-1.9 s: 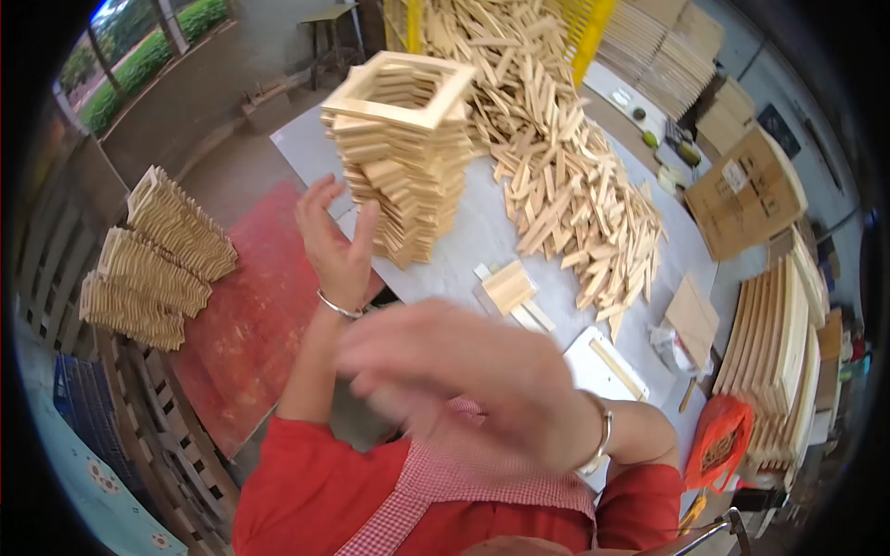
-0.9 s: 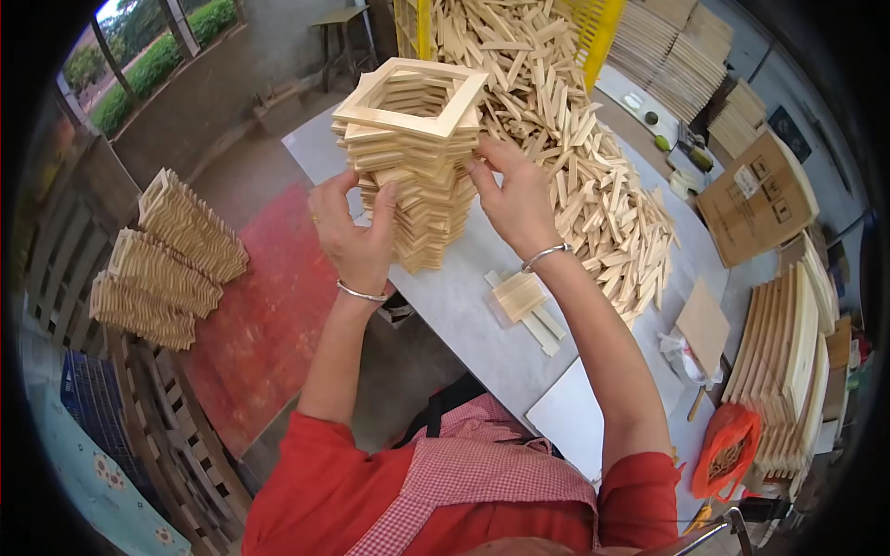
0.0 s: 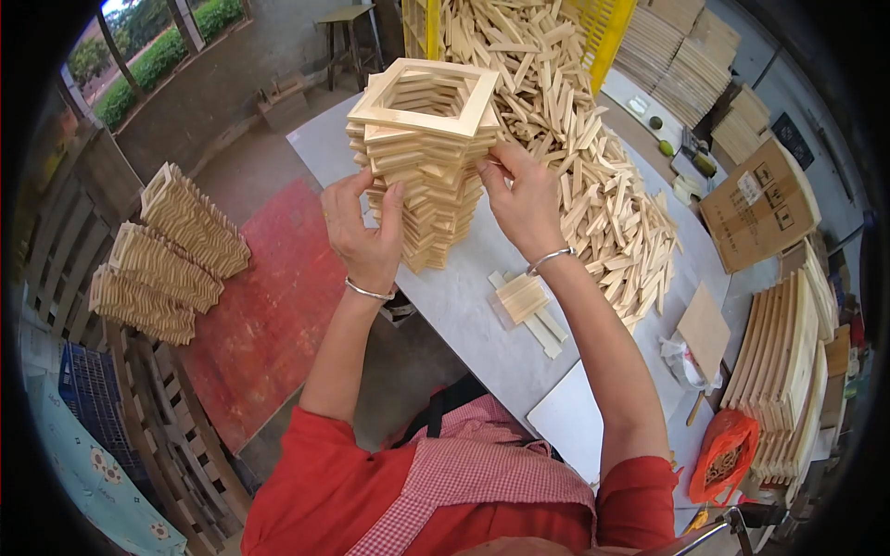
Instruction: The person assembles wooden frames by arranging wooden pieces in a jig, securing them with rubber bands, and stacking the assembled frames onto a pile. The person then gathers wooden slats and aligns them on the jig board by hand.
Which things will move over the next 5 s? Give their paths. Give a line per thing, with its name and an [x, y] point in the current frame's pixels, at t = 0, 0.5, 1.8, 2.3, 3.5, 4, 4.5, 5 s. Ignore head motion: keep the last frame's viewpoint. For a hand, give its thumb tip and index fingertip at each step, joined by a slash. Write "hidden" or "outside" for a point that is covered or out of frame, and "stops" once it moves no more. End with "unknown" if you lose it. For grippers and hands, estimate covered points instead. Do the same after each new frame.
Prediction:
left hand: [393, 184]/[373, 174] [386, 181]/[371, 173] [456, 281]/[455, 268] [523, 318]/[530, 309] [586, 394]/[607, 395] [583, 442]/[595, 437] [619, 334]/[624, 321] [596, 363]/[598, 346]
right hand: [484, 161]/[488, 152] [477, 183]/[473, 172] [605, 319]/[602, 315] [538, 302]/[543, 317] [590, 380]/[590, 387] [611, 411]/[621, 407] [623, 340]/[634, 335] [630, 367]/[641, 352]

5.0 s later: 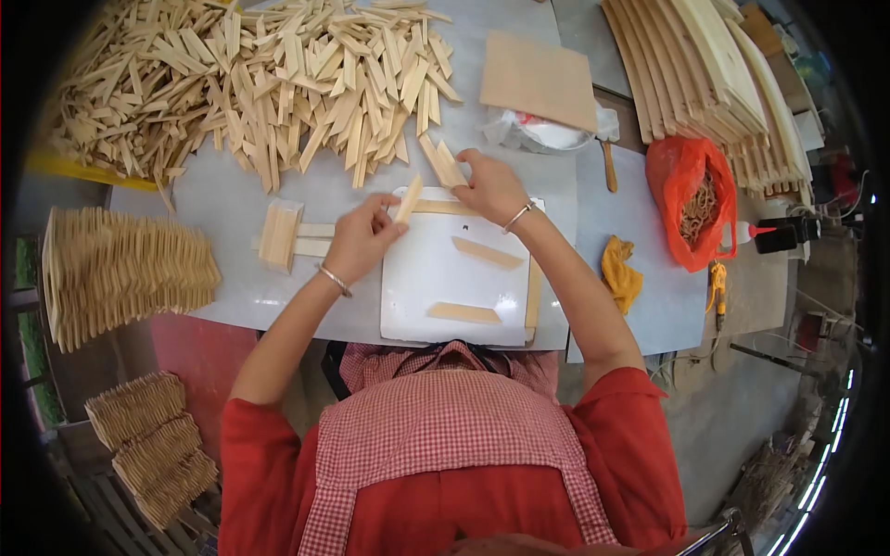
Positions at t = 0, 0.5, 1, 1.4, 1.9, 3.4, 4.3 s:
mitred wooden slat: [487, 252] [487, 252] [450, 223] [441, 219] [454, 219] hidden hidden
mitred wooden slat: [409, 200] [403, 245] [412, 239] [415, 235] [414, 238] hidden hidden
mitred wooden slat: [451, 164] [506, 189] [507, 189] [507, 189] [495, 172] hidden hidden
mitred wooden slat: [432, 157] [509, 189] stops
left hand: [401, 227]/[394, 206] [407, 263]/[395, 238] [422, 251]/[407, 233] [426, 248]/[407, 231] [452, 301]/[446, 273] [408, 295]/[407, 259] [411, 293]/[414, 262]
right hand: [458, 192]/[462, 163] [511, 228]/[519, 206] [460, 234]/[461, 221] [448, 229]/[453, 221] [483, 191]/[486, 177] [494, 306]/[495, 278] [684, 227]/[687, 220]

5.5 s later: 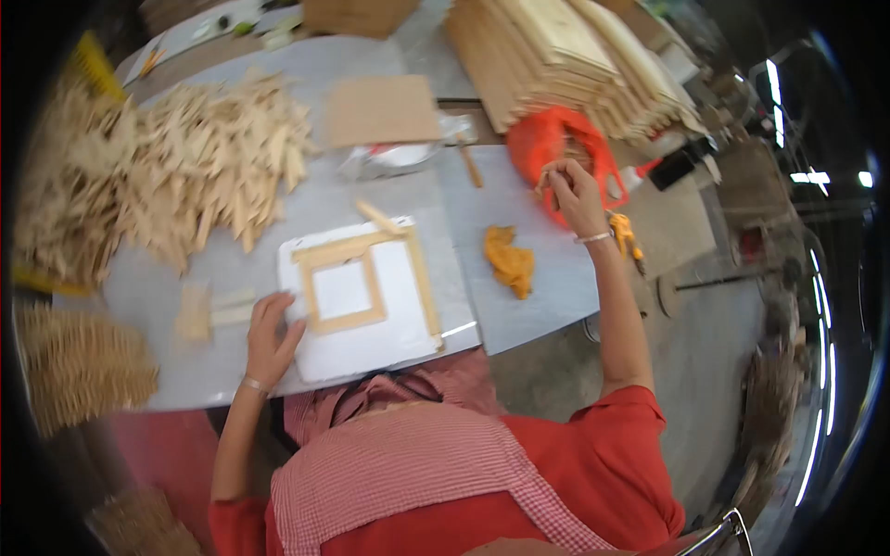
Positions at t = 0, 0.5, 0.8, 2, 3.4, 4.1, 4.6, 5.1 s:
rubber band: [544, 181] [298, 336] [308, 333] [321, 323] hidden hidden hidden hidden
left hand: [298, 324]/[290, 300] [306, 340]/[304, 322] [278, 327]/[289, 327] [318, 330]/[295, 294] [320, 329]/[304, 264] [322, 342]/[306, 275] [323, 351]/[311, 316] [312, 349]/[314, 324]
right hand: [549, 174]/[543, 174] [295, 329]/[288, 324] [314, 321]/[320, 323] [318, 299]/[311, 286] [378, 249]/[382, 248] [380, 269]/[368, 247] [406, 286]/[385, 264] [404, 326]/[380, 308]

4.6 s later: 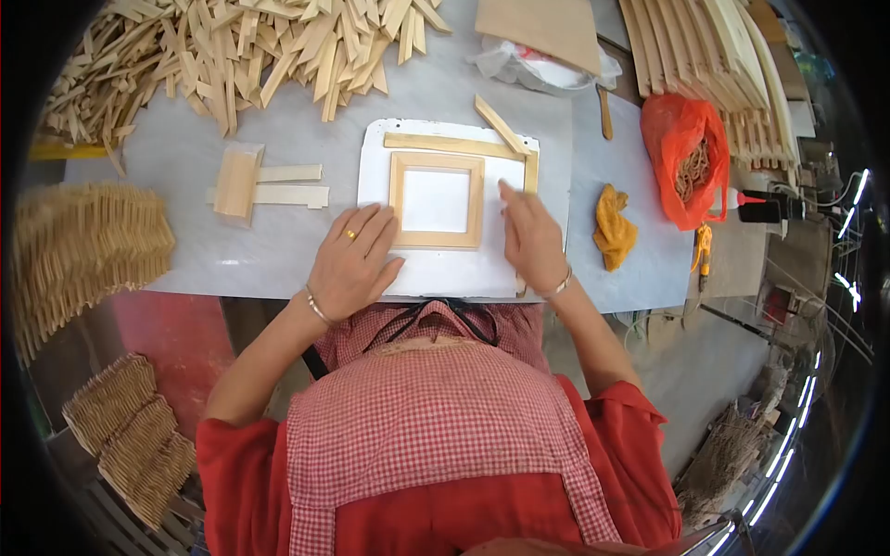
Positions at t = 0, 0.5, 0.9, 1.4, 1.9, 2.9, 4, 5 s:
square wooden frame: [435, 200] [436, 199] [436, 198] [436, 203] [437, 237] [138, 235] hidden hidden
left hand: [394, 264]/[394, 219] [383, 259]/[395, 231] [382, 195]/[401, 157] [389, 170]/[385, 156] [386, 202]/[386, 200] [149, 334]/[170, 327] unknown
right hand: [513, 218]/[501, 185] [496, 261]/[477, 233] [492, 183]/[479, 157] [488, 179]/[489, 156] [491, 207]/[490, 205] [218, 44]/[225, 18] unknown

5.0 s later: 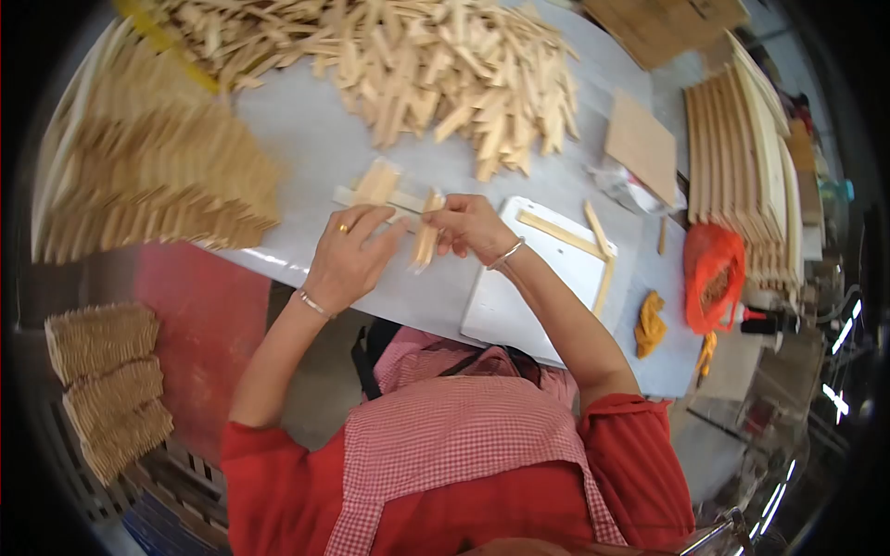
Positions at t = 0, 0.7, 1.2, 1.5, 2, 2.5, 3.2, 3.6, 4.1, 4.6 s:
mitred wooden slat: [598, 229] [598, 229] [598, 226] [595, 295] hidden hidden [584, 286] [580, 273] [580, 284] [577, 281]
mitred wooden slat: [432, 222] [550, 263] [562, 273] [562, 273] [551, 256] [545, 237] [559, 244] stops
mitred wooden slat: [423, 236] [545, 315] [531, 310] [531, 310] [531, 310] [531, 310] [546, 317] [551, 309] [538, 302] [528, 300]
mitred wooden slat: hidden hidden hidden [503, 249] [521, 246] [525, 252] [533, 254] [533, 254] [528, 264] [526, 263]
left hand: [390, 245]/[400, 224] [547, 313]/[554, 298] [516, 140]/[508, 125] [499, 286]/[488, 276] [523, 261]/[517, 241] [538, 255]/[527, 238] [538, 323]/[549, 310] [542, 313]/[553, 302] [511, 301]/[528, 271] [506, 297]/[521, 277]
right hand: [424, 216]/[427, 223] [554, 280]/[567, 271] [599, 237]/[607, 227] [596, 309]/[605, 299] [565, 269]/[569, 261] [565, 256]/[565, 247] [576, 297]/[592, 281] [567, 275]/[587, 261] [576, 322]/[586, 304] [567, 320]/[574, 311]

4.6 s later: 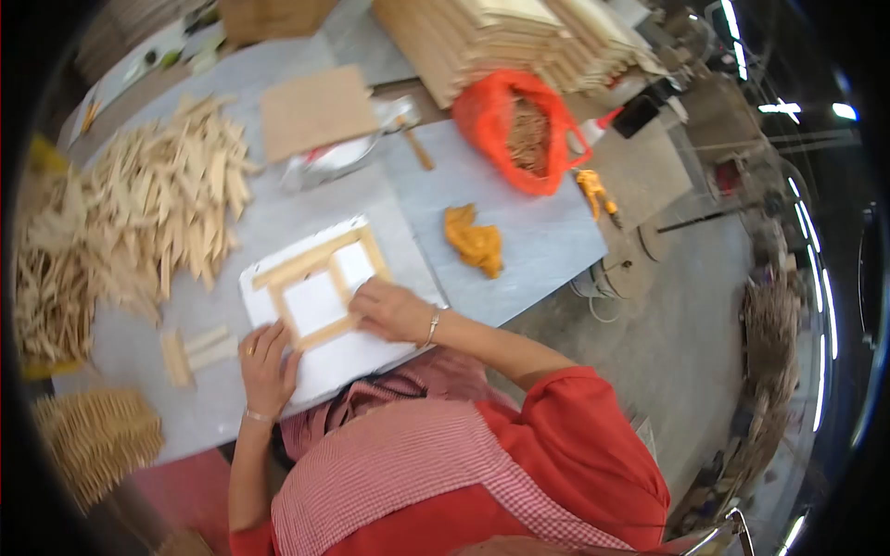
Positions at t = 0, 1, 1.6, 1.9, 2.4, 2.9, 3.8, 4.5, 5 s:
rubber band: hidden [496, 158] [300, 353] [299, 355] [299, 353] [298, 344] [335, 326] [345, 274] [341, 257]
left hand: [293, 355]/[285, 333] [279, 350]/[274, 331] [257, 351]/[253, 340] [261, 346]/[254, 336] [263, 344]/[253, 333] [301, 350]/[270, 321] [302, 352]/[274, 285] stops
right hand: [365, 324]/[359, 313] [499, 164]/[501, 171] [306, 348]/[296, 340] [300, 347]/[296, 339] [310, 344]/[300, 338] [300, 335]/[298, 330] [355, 286]/[354, 283] [344, 252]/[346, 252] [345, 257]/[345, 254]

